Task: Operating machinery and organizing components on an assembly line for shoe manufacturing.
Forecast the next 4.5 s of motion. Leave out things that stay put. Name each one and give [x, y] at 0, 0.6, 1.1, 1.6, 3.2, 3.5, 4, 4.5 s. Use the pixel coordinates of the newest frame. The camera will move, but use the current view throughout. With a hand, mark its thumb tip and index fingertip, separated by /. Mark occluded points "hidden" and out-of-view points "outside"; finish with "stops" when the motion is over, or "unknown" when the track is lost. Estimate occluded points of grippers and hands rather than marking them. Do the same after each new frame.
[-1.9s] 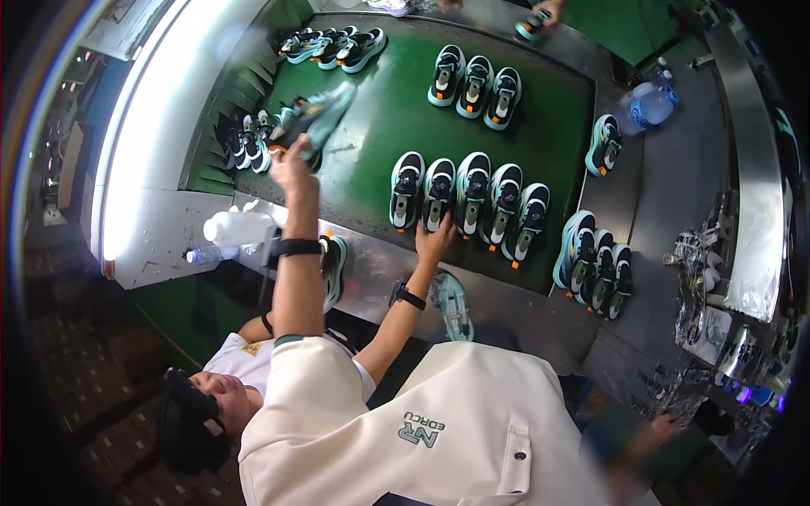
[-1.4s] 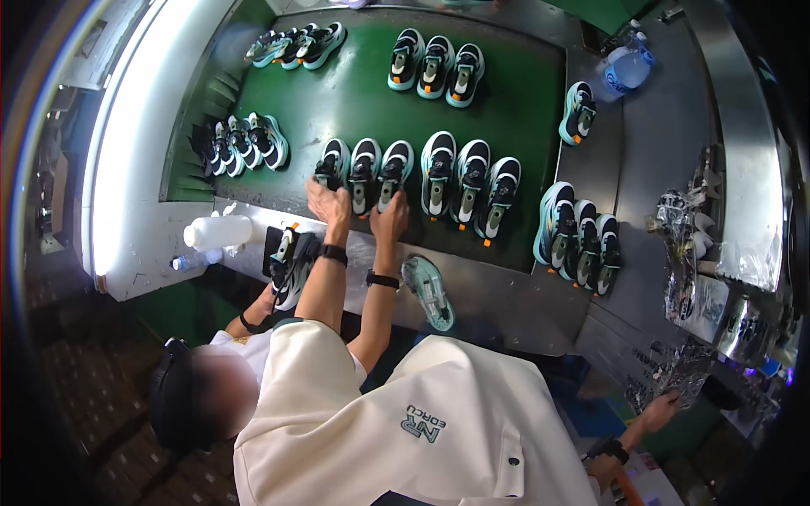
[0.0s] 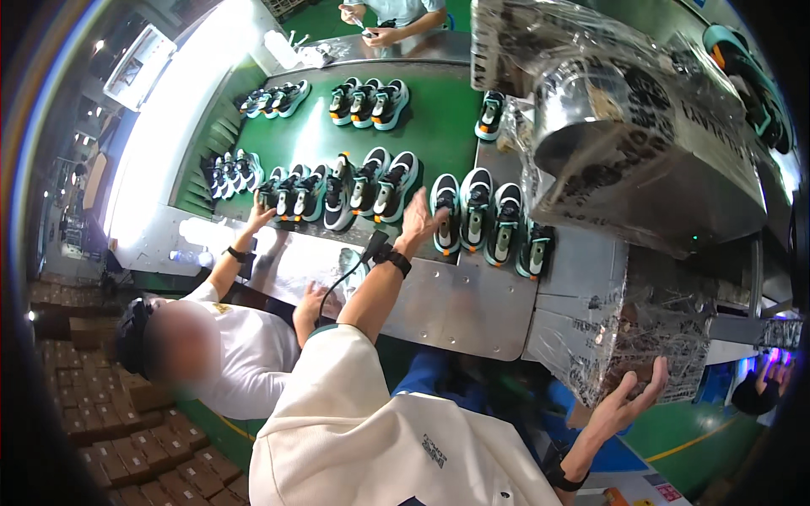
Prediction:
black and mint sneaker: [368, 181] [368, 181] [390, 184] [385, 181] hidden hidden hidden hidden
black and mint sneaker: [396, 186] [415, 193] stops
black and mint sneaker: [747, 82] [747, 82] [747, 82] [742, 69] hidden outside outside outside
left hand: [440, 211]/[420, 188] [421, 214]/[407, 200] [391, 192]/[383, 184] [405, 212]/[379, 192] [510, 443]/[581, 405] outside outside outside
right hand: [639, 371]/[661, 358] [682, 391]/[692, 375] unknown

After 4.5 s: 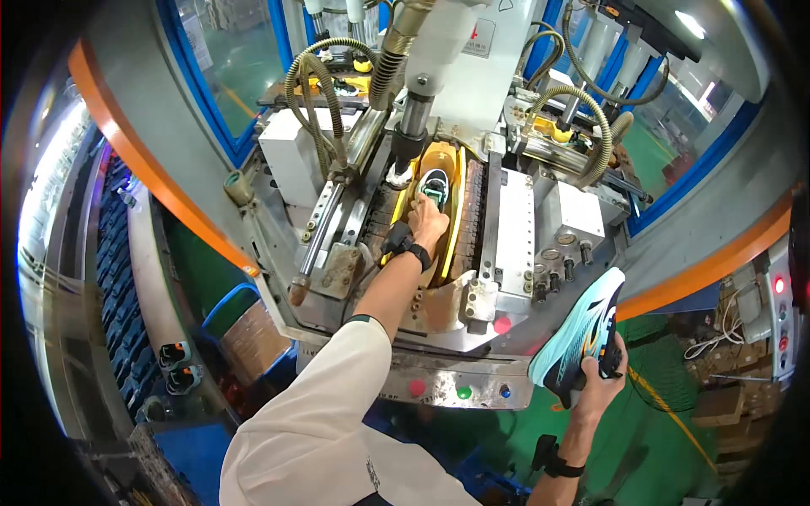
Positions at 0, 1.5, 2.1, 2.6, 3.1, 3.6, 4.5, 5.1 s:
black and mint sneaker: [582, 335] [420, 223] hidden hidden hidden hidden hidden hidden
black and mint sneaker: [433, 192] outside outside stops
black and mint sneaker: hidden hidden hidden hidden hidden [162, 466] [586, 333] [470, 210]
black and mint sneaker: hidden hidden hidden hidden hidden hidden [457, 212] [403, 287]
left hand: [441, 217]/[419, 200] outside unknown
right hand: [591, 358]/[613, 332] [366, 340]/[357, 336] [176, 413]/[169, 411] [166, 471]/[161, 469] [147, 492]/[119, 471] [213, 485]/[174, 464] [601, 349]/[619, 325] [470, 193]/[484, 184]

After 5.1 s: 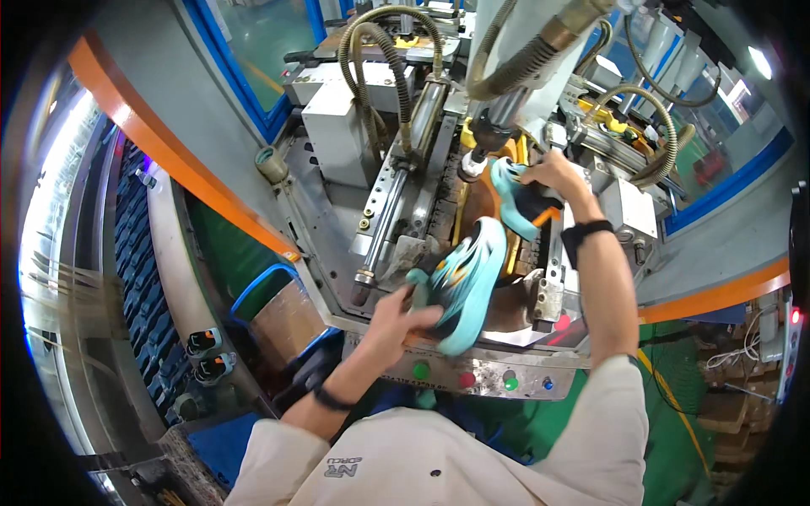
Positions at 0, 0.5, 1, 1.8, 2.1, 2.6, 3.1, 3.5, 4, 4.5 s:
black and mint sneaker: [521, 197] [484, 194] [480, 202] hidden hidden hidden hidden hidden hidden hidden
black and mint sneaker: [462, 285] [306, 408] [358, 486] outside outside outside stops
black and mint sneaker: [97, 434] [97, 434] [97, 434] [97, 434] [86, 420] [83, 422] [68, 385] [264, 408] [539, 317] [624, 285]
black and mint sneaker: hidden hidden hidden hidden hidden hidden hidden hidden [537, 242] [484, 180]
left hand: [434, 314]/[429, 293] [320, 447]/[304, 428] [364, 492]/[365, 487] outside outside outside outside outside/[243, 485] [500, 339]/[481, 297] [487, 205]/[467, 187]
right hand: [524, 182]/[537, 171] [473, 197]/[479, 185] [403, 327]/[397, 321] unknown

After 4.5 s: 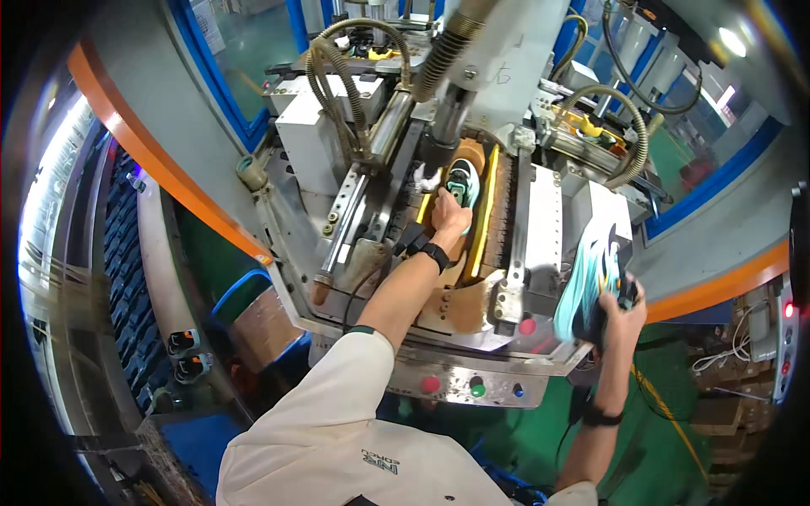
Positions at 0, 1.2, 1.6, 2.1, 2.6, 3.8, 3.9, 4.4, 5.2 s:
black and mint sneaker: [595, 285] [464, 215] hidden hidden hidden hidden hidden hidden hidden
black and mint sneaker: [461, 187] [314, 479] outside outside outside hidden hidden hidden hidden
black and mint sneaker: hidden hidden hidden hidden hidden [343, 412] [382, 398] [588, 336] [476, 213]
black and mint sneaker: hidden hidden hidden hidden hidden [551, 323] [551, 323] [474, 203] [310, 335]
left hand: [464, 212]/[445, 195] [335, 483]/[334, 474] outside outside outside [343, 419]/[323, 373] [368, 410]/[348, 361] [490, 225]/[461, 207] [285, 393]/[284, 363]
right hand: [608, 296]/[625, 275] [379, 337]/[375, 331] [200, 368]/[198, 363] unknown

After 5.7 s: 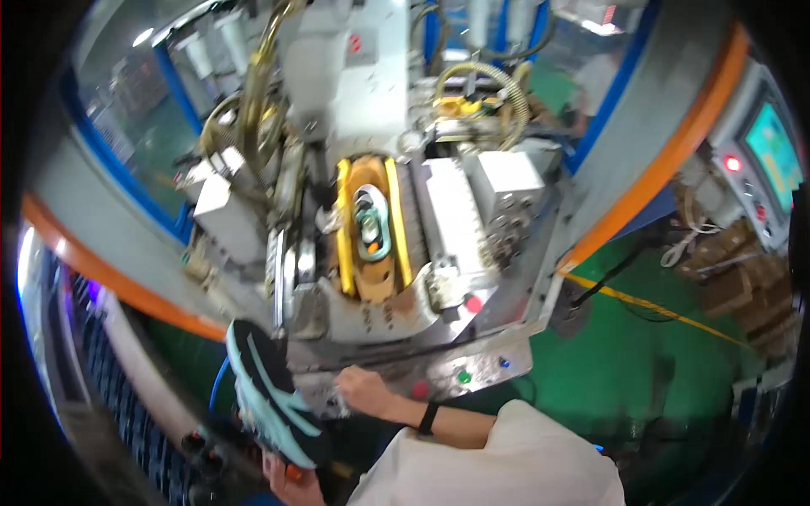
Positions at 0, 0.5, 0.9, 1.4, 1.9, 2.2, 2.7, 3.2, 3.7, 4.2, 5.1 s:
black and mint sneaker: [275, 395] [289, 419] [467, 378] [505, 386] outside outside outside outside hidden hidden hidden
black and mint sneaker: hidden hidden hidden hidden hidden hidden hidden hidden hidden [279, 481] [499, 234]
black and mint sneaker: hidden hidden hidden hidden hidden hidden hidden hidden hidden [323, 423] [362, 219]
left hand: [279, 456]/[266, 439] [283, 476]/[270, 457] [363, 425]/[340, 394] [435, 422]/[412, 393] outside/[369, 500] outside outside outside unknown
right hand: [346, 383]/[344, 380] [338, 400]/[337, 390] [455, 422]/[455, 350] [470, 422]/[488, 349] [391, 484]/[361, 471] outside unknown

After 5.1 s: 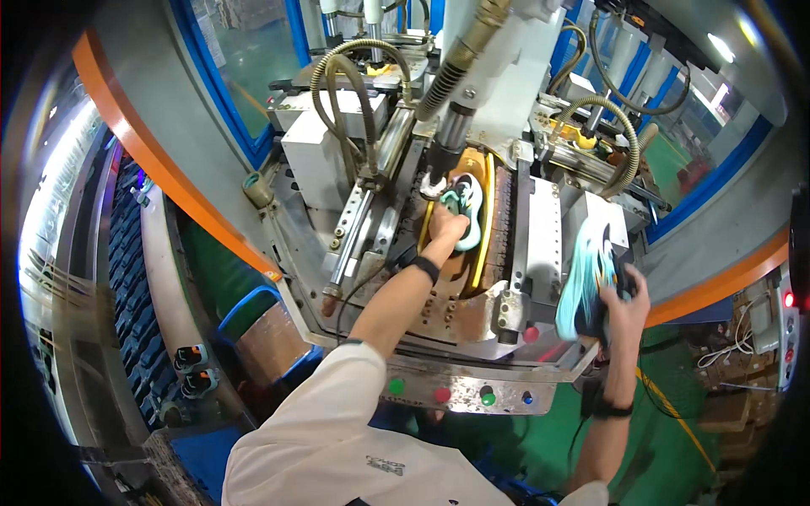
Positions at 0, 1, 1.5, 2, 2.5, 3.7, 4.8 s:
black and mint sneaker: [591, 281] [447, 236] hidden hidden hidden hidden hidden
black and mint sneaker: [463, 210] [298, 478] outside outside outside hidden hidden
black and mint sneaker: hidden hidden hidden hidden hidden [230, 447] [600, 282]
left hand: [465, 219]/[452, 211] [334, 475]/[331, 463] outside outside outside outside/[213, 486] [465, 221]/[451, 211]
right hand: [608, 293]/[625, 270] [384, 354]/[377, 346] [349, 339]/[342, 332] unknown

